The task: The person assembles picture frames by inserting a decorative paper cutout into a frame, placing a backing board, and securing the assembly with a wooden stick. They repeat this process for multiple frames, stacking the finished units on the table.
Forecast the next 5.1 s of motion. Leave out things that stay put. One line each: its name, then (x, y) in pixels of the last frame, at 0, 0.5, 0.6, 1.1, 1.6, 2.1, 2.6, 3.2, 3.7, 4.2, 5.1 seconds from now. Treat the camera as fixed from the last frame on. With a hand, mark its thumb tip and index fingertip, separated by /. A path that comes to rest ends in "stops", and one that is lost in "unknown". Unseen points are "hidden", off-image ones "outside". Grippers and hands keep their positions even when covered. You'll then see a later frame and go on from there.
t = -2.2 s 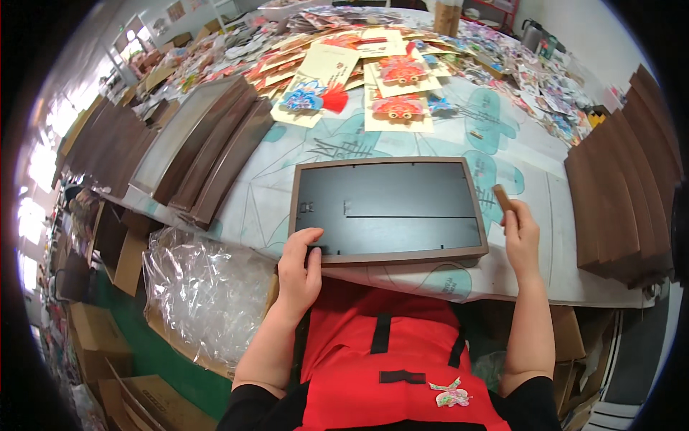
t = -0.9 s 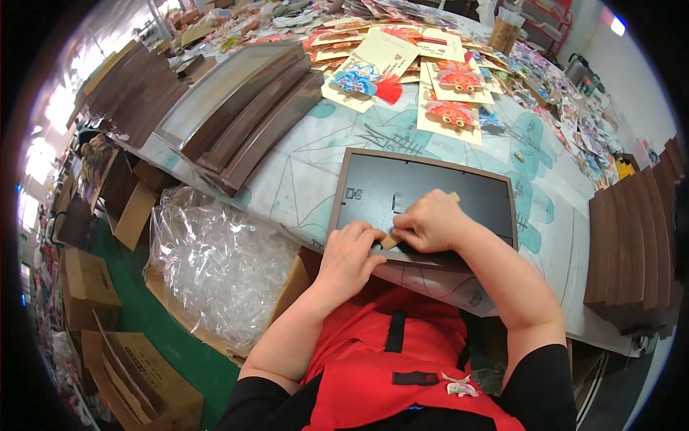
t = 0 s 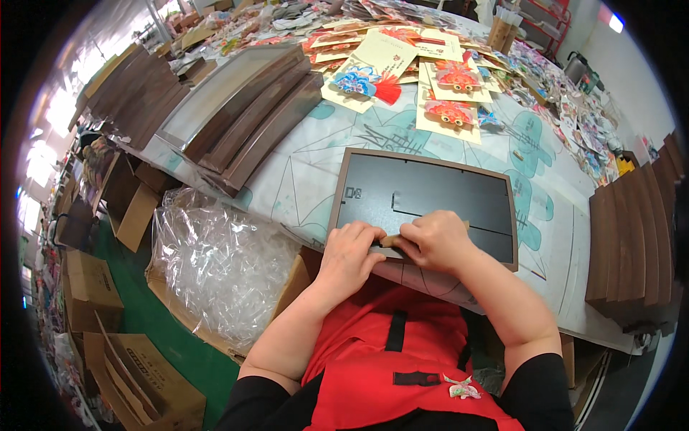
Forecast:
brown wooden picture frame: (425, 208) (422, 208) (418, 209) (418, 205) (416, 203) (421, 209) (417, 203) (414, 202) (418, 203) (413, 205) (411, 201)
black backing board with stand: (425, 205) (423, 205) (419, 207) (418, 203) (416, 201) (421, 207) (418, 201) (414, 200) (419, 200) (413, 203) (411, 201)
flat wooden stick: (425, 234) (495, 235) (501, 253) (480, 267) (478, 275) (517, 259) (498, 266) (490, 251) (492, 274) (442, 168) (401, 137)
left hand: (379, 257)/(380, 237) (353, 242)/(357, 226) (363, 241)/(368, 217) (431, 273)/(439, 248) (431, 274)/(436, 259) (430, 274)/(422, 268) (446, 296)/(458, 258) (453, 279)/(454, 259) (445, 282)/(449, 268) (370, 194)/(363, 168) (374, 200)/(379, 183)
right hand: (401, 242)/(415, 240) (483, 233)/(491, 237) (488, 249)/(496, 252) (458, 260)/(469, 266) (460, 278)/(465, 275) (511, 260)/(511, 255) (478, 263)/(486, 266) (468, 260)/(481, 259) (494, 276)/(491, 268) (437, 174)/(432, 151) (403, 143)/(396, 133)

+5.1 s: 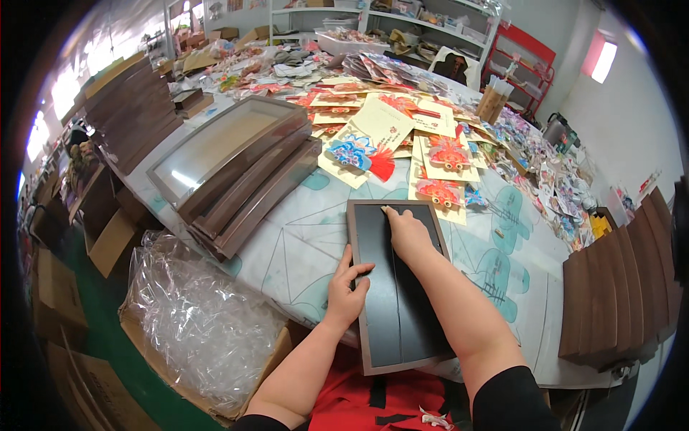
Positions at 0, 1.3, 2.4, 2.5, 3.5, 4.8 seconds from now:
brown wooden picture frame: (401, 284) (438, 301) (440, 307) (439, 307) (399, 284) (416, 306)
black backing board with stand: (401, 284) (439, 300) (441, 305) (440, 305) (399, 283) (416, 306)
flat wooden stick: (396, 221) (442, 282) (481, 299) (481, 299) (519, 333) (519, 333)
left hand: (365, 281)/(371, 265) (424, 355)/(417, 348) (424, 356)/(416, 348) (424, 356)/(416, 348) (355, 312)/(347, 284) (387, 245)/(382, 236)
right hand: (396, 224)/(389, 212) (438, 287)/(433, 266) (477, 304)/(476, 283) (476, 303)/(476, 283) (448, 294)/(452, 292) (462, 277)/(466, 286)

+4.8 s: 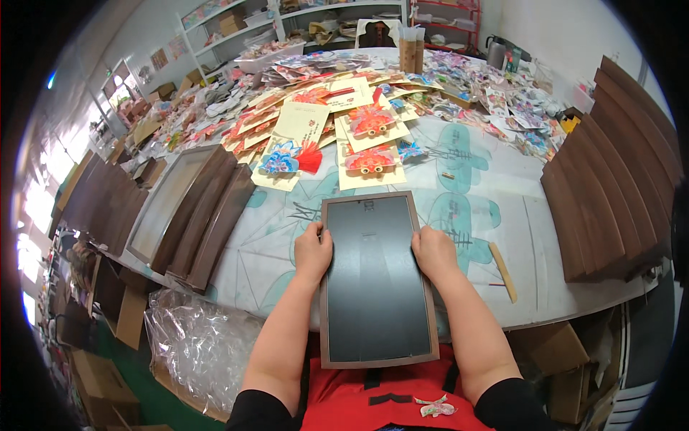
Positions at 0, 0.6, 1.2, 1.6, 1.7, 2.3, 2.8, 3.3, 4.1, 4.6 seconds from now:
black backing board with stand: (376, 278) (371, 277) (369, 274) (371, 273) (371, 273) (370, 274) (373, 270) (268, 221) (270, 245) (270, 245)
left hand: (326, 231)/(321, 225) (356, 198)/(353, 195) (326, 228)/(319, 229) (396, 363)/(403, 339) (398, 366)/(404, 349) (324, 310)/(314, 304) (365, 298)/(343, 270) (223, 251)/(233, 224) (355, 167)/(353, 162) (377, 138)/(365, 118)

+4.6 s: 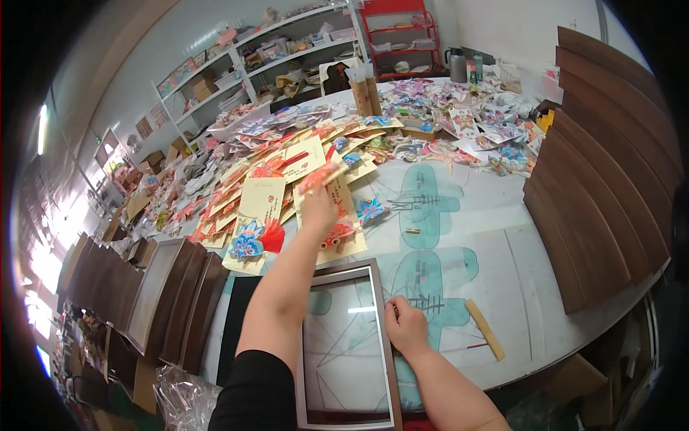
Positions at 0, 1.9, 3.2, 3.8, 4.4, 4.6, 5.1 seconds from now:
brown wooden picture frame: (344, 350) (322, 378) stops
cream card with red goldfish cutout: (322, 177) (350, 420) (345, 412) (346, 418) (348, 419) (348, 418) (352, 413)
left hand: (334, 203)/(319, 184) (341, 428)/(344, 407) outside outside outside/(359, 430) outside/(359, 430) outside/(356, 425)
right hand: (388, 305)/(389, 307) (421, 424)/(429, 423) outside/(359, 426) outside outside/(363, 428) outside/(359, 429) outside/(365, 426)

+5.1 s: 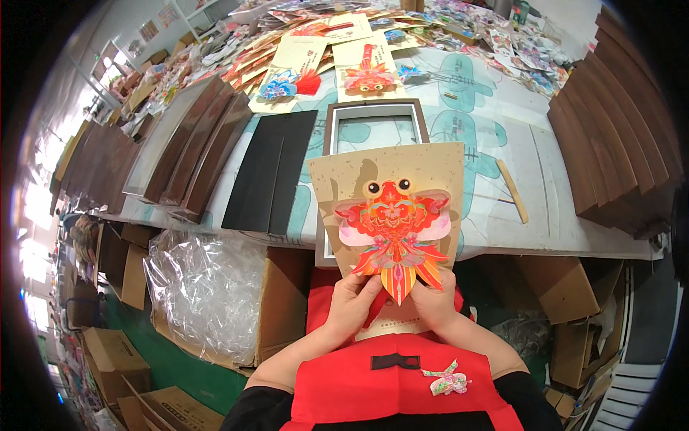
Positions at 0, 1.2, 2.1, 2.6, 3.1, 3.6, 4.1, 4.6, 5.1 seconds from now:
cream card with red goldfish cutout: (392, 237) (390, 244) (403, 236) (413, 229) (408, 226) (316, 147) (337, 183) (234, 248) (233, 317)
left hand: (383, 281)/(385, 265) (378, 276)/(382, 268) (367, 302)/(373, 305) (223, 279)/(215, 267) (359, 217)/(364, 206) (236, 148)/(249, 138) (290, 150)/(309, 148) (174, 228)/(218, 181) (155, 273)/(179, 229)
right hand: (401, 274)/(398, 263) (397, 276)/(390, 269) (412, 257)/(410, 244) (426, 247)/(424, 248) (403, 264)/(404, 259) (389, 308)/(393, 313) (376, 218)/(364, 206) (306, 229)/(299, 226) (292, 291)/(286, 286)

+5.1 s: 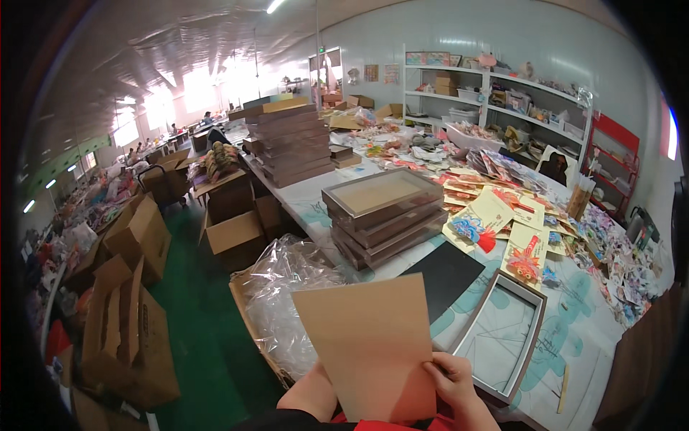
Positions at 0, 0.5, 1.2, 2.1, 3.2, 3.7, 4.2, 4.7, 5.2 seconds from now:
cream card with red goldfish cutout: (371, 350) (382, 339) (557, 340) (506, 342) (498, 337) (503, 333) stops
left hand: (350, 277)/(387, 270) (343, 288)/(377, 280) (379, 314)/(395, 316) (386, 329)/(395, 329) (397, 335)/(403, 333) (454, 383)/(468, 369) (462, 381)/(473, 368) (481, 386)/(488, 381) (479, 388)/(489, 382)
right hand: (423, 365)/(422, 360) (433, 352)/(432, 346) (592, 362)/(594, 349) (538, 344)/(537, 337) (531, 340)/(537, 331) (495, 394)/(505, 374) (495, 392)/(497, 386) (501, 393)/(502, 390) (493, 398)/(495, 390)

